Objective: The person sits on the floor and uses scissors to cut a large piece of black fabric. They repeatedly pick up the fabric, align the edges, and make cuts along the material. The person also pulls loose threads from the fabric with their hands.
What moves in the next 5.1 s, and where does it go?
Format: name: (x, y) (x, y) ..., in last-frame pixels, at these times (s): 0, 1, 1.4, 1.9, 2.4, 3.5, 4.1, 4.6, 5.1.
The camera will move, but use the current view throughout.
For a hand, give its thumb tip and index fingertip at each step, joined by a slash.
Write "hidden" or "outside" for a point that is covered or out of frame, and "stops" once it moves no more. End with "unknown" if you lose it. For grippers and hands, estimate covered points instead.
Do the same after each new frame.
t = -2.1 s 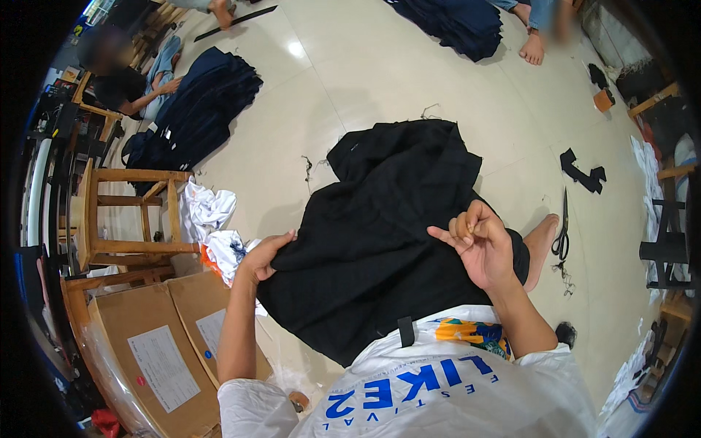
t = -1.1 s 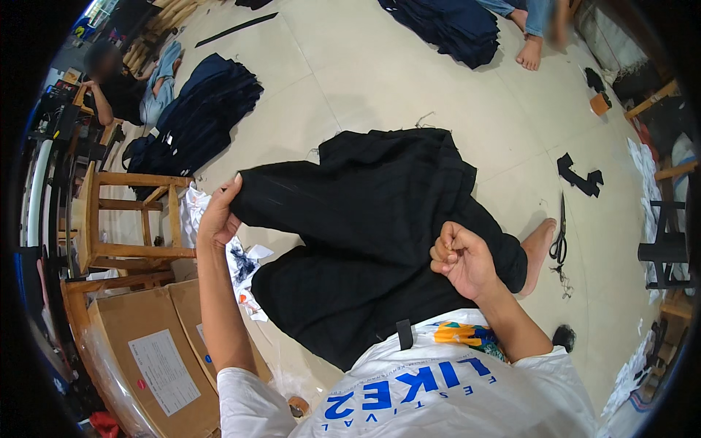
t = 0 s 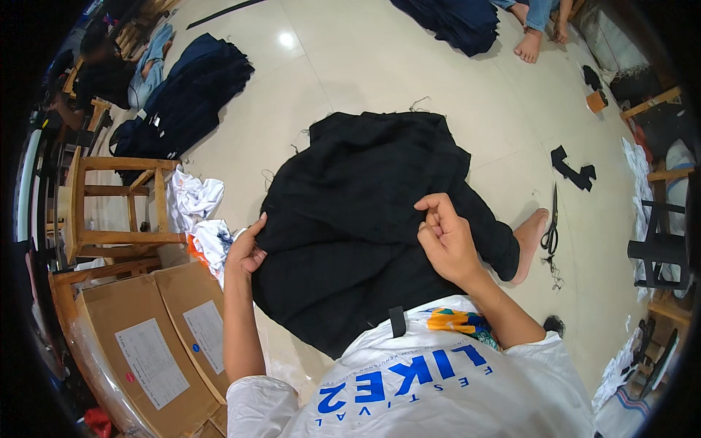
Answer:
black fabric piece: (367, 197) (360, 185) (360, 185) (355, 187) (355, 188) (354, 176) (349, 143) (371, 168) (401, 113)
left hand: (265, 214)/(274, 216) (240, 171)/(251, 175) (243, 177)/(253, 181) (232, 175)/(242, 177) (228, 167)/(239, 170) (214, 140)/(223, 144) (258, 55)/(262, 66) (312, 175)/(312, 175) (403, 148)/(357, 95)
right hand: (424, 224)/(423, 218) (381, 230)/(402, 240) (387, 226)/(403, 236) (385, 229)/(408, 232) (411, 215)/(434, 240) (591, 247)/(592, 257) (495, 155)/(500, 137) (324, 126)/(329, 143) outside

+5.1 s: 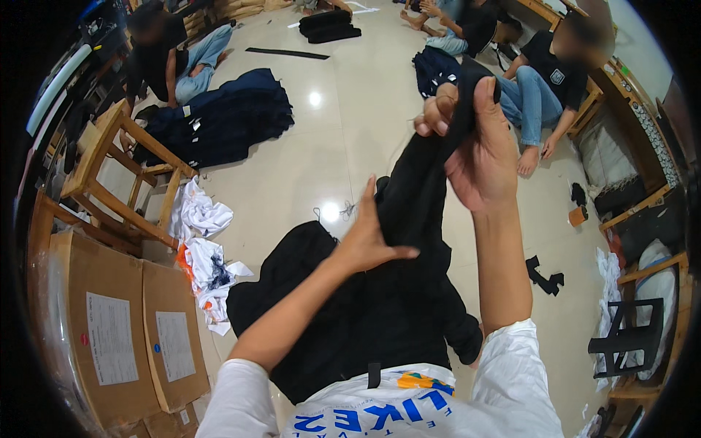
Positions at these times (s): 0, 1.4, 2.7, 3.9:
black fabric piece: (411, 208) (317, 61) stops
black fabric piece with slits: (298, 254) (328, 279) (270, 285) (271, 295)
clump of loose black threads: (347, 208) (347, 208) (382, 186) (512, 258)
left hand: (408, 237)/(384, 185) (328, 263)/(313, 244) (215, 328)/(195, 318) (280, 351)/(255, 333)
right hand: (496, 87)/(462, 97) (356, 213)/(360, 206) (367, 215)/(364, 195) (482, 242)/(500, 237)

